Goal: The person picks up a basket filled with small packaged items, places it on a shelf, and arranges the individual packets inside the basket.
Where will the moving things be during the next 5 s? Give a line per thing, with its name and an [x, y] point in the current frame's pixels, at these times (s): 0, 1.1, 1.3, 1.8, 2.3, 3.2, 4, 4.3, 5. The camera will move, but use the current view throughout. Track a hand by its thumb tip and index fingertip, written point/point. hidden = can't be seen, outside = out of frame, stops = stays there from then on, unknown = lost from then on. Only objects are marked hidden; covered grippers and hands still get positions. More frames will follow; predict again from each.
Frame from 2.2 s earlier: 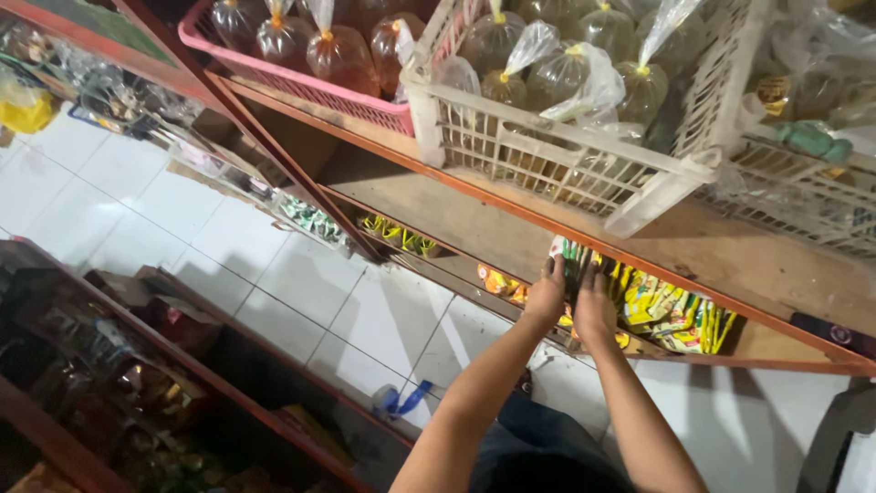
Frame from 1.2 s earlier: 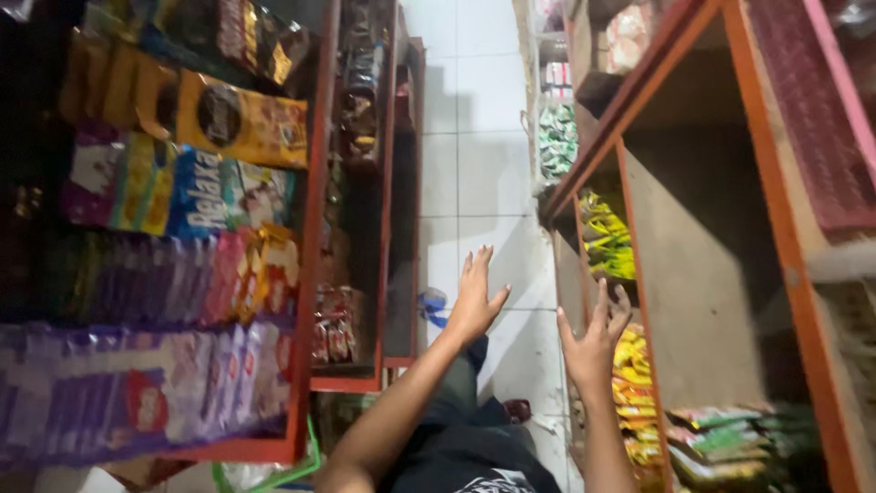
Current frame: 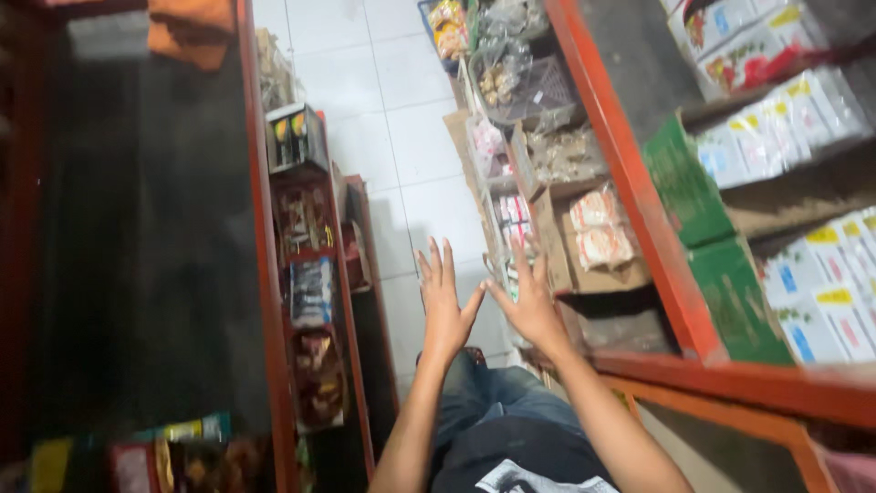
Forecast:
green plastic basket: hidden [475, 9] [475, 9] [475, 9] [475, 9] [475, 9] outside outside outside
left hand: [485, 289]/[443, 244] [434, 50]/[403, 6] [424, 9]/outside outside outside outside outside outside outside
right hand: [490, 286]/[515, 237] [427, 65]/[454, 12] [422, 10]/outside outside [426, 11]/[451, 4] [441, 19]/[450, 16] [441, 1]/[446, 1] [442, 6]/[444, 5] [416, 4]/outside

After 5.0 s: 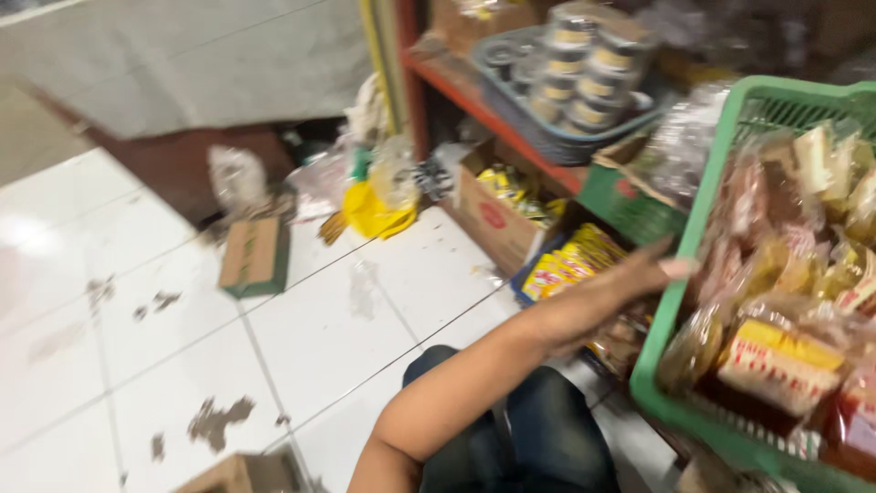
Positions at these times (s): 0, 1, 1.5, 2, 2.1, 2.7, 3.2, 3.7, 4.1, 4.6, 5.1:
green plastic basket: [780, 274] [356, 315] [377, 280] [249, 255] [217, 273] [16, 424] [23, 482] outside stops
left hand: [672, 265]/[680, 248] [299, 395]/[278, 358] [317, 324]/[306, 307] [210, 303]/[198, 312] [176, 327]/[160, 335] [15, 474]/outside outside outside outside outside outside
right hand: [736, 379]/[754, 372] [431, 295]/[422, 269] [452, 270]/[443, 257] [318, 231]/[304, 221] [286, 236]/[271, 228] [91, 341]/[69, 346] [62, 400]/[47, 405] [9, 456]/outside [41, 448]/outside [62, 461]/[49, 478] outside

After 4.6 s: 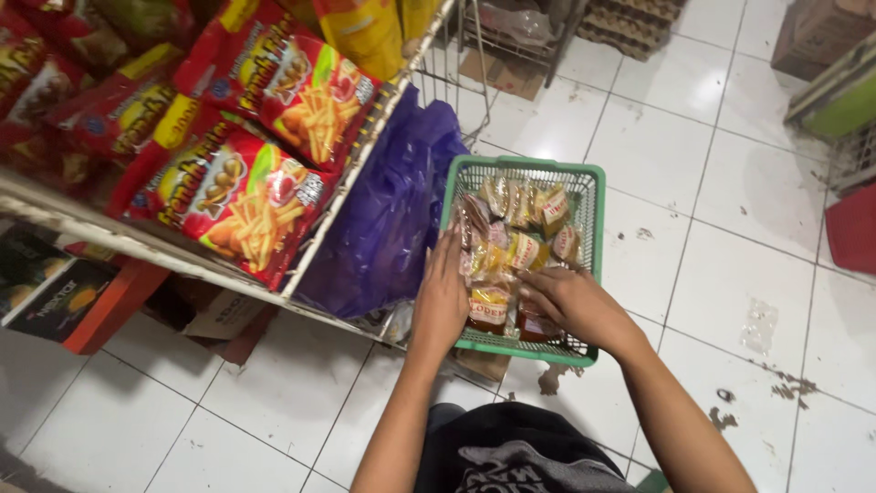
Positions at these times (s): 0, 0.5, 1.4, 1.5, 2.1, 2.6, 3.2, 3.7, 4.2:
yellow UKEP seasoning packet: [552, 210] [552, 210] hidden hidden hidden [551, 217] [535, 207] [548, 241] [539, 254]
bunch of yellow seasoning packets: [509, 200] [509, 200] [502, 209] [501, 209] [518, 209] [575, 237] [509, 265] [505, 263] [513, 275]
left hand: [453, 274]/[454, 230] [446, 258]/[442, 218] [468, 240]/[463, 211] [472, 243]/[461, 211] [465, 255]/[462, 214] [492, 255]/[495, 223] [515, 294]/[513, 250] [507, 298]/[501, 246] [503, 242]/[513, 240]
right hand: [528, 296]/[524, 275] [469, 269]/[469, 218] [522, 241]/[471, 193] [533, 252]/[473, 193] [551, 235]/[529, 213] [618, 266]/[600, 238] [539, 251]/[531, 240] [542, 229]/[548, 203] [568, 229]/[550, 234]

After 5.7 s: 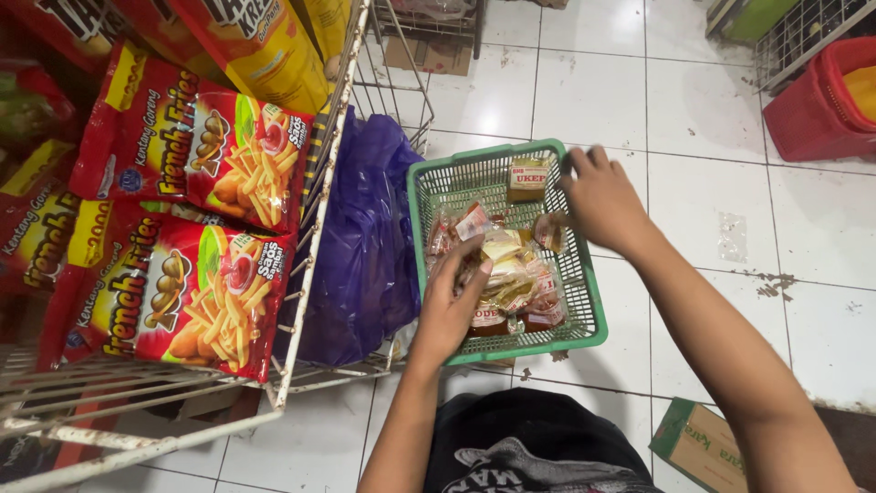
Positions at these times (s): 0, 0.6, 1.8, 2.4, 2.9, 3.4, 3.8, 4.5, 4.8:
yellow UKEP seasoning packet: [504, 251] [557, 277] [560, 241] [541, 203] [550, 192] stops
yellow UKEP seasoning packet: hidden hidden hidden [514, 246] [514, 246] [535, 234] [533, 257] [564, 240] [582, 193]
left hand: [488, 267]/[480, 238] [524, 265]/[530, 245] [522, 276]/[509, 247] [496, 267]/[492, 252] [478, 263]/[482, 245] [495, 269]/[481, 232] [499, 260]/[498, 248] [516, 240]/[519, 228] [512, 234]/[515, 210]
right hand: [557, 217]/[563, 189] [576, 253]/[568, 241] [577, 234]/[571, 222] [547, 201]/[538, 180] [539, 222]/[532, 184] [562, 234]/[552, 222] [564, 250]/[558, 247] [583, 237]/[587, 221] [598, 186]/[606, 174]

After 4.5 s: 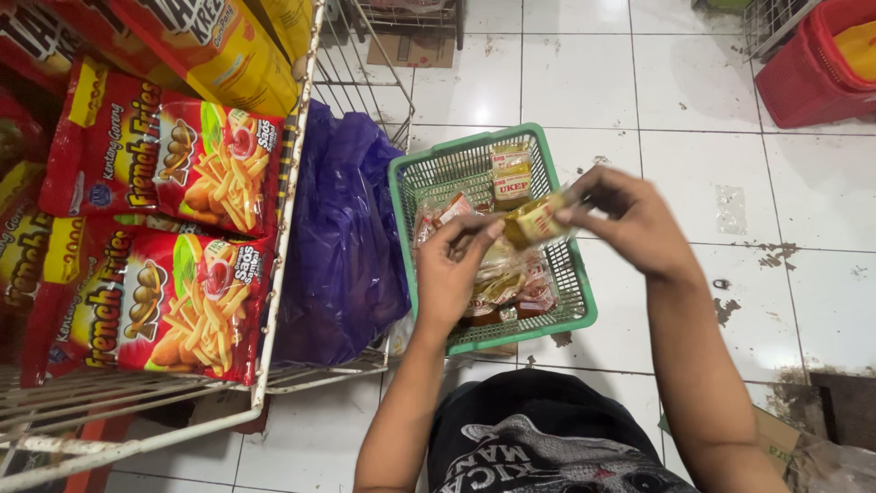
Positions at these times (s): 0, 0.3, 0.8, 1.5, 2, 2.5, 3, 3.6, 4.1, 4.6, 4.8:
yellow UKEP seasoning packet: [537, 222] [552, 174] [518, 195] [506, 200] [514, 191] stops
yellow UKEP seasoning packet: hidden hidden hidden hidden [480, 259] [478, 277] [476, 288] [477, 288] [475, 287] [483, 281] [481, 262]
yellow UKEP seasoning packet: hidden hidden [489, 231] [468, 230] [448, 220] [440, 224] stops
red BALI seasoning packet: hidden hidden hidden [520, 261] [520, 261] [520, 261] [520, 261] [461, 170] [448, 155] stops
red seasoning packet: hidden hidden hidden [531, 293] [531, 293] [531, 293] [531, 293] [531, 293] [530, 263] [410, 177] [410, 177]
left hand: [494, 226]/[498, 214] [496, 222]/[498, 197] [469, 235]/[484, 223] [455, 238]/[460, 220] [435, 233]/[443, 208] [498, 287]/[490, 251] [486, 293]/[487, 266] [487, 290]/[487, 266] [487, 289]/[487, 266] [475, 274]/[476, 257] [455, 253]/[459, 241]
right hand: [562, 218]/[565, 202] [574, 166]/[581, 153] [524, 196]/[519, 177] [518, 187]/[516, 170] [527, 245]/[519, 219] [526, 234]/[523, 221] [517, 211]/[517, 192] [519, 210]/[517, 174] [537, 259]/[532, 241] [520, 251]/[510, 215] [517, 267]/[508, 220]

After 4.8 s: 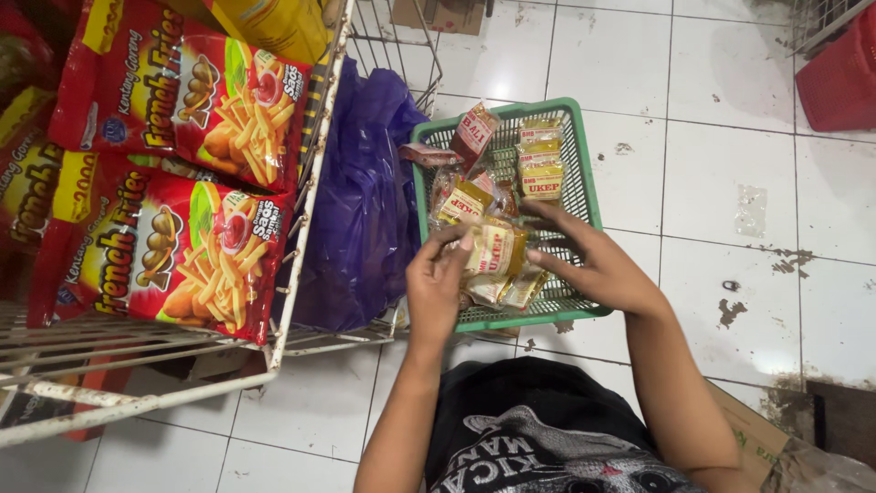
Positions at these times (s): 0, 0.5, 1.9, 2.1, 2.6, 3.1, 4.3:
yellow UKEP seasoning packet: [493, 251] [499, 260] [506, 194] [528, 196] [536, 205] [541, 188] [547, 190]
yellow UKEP seasoning packet: hidden [499, 279] [499, 279] [499, 279] [499, 279] [499, 279] [527, 254]
left hand: [468, 241]/[472, 227] [471, 243]/[471, 243] [479, 183]/[477, 177] [510, 176]/[510, 175] [516, 191]/[512, 187] [493, 193]/[490, 178] [492, 242]/[503, 245]
right hand: [532, 259]/[525, 209] [531, 254]/[526, 250] [580, 223]/[582, 212] [582, 214]/[583, 204] [572, 222]/[574, 213] [539, 229]/[525, 199] [534, 293]/[524, 252]

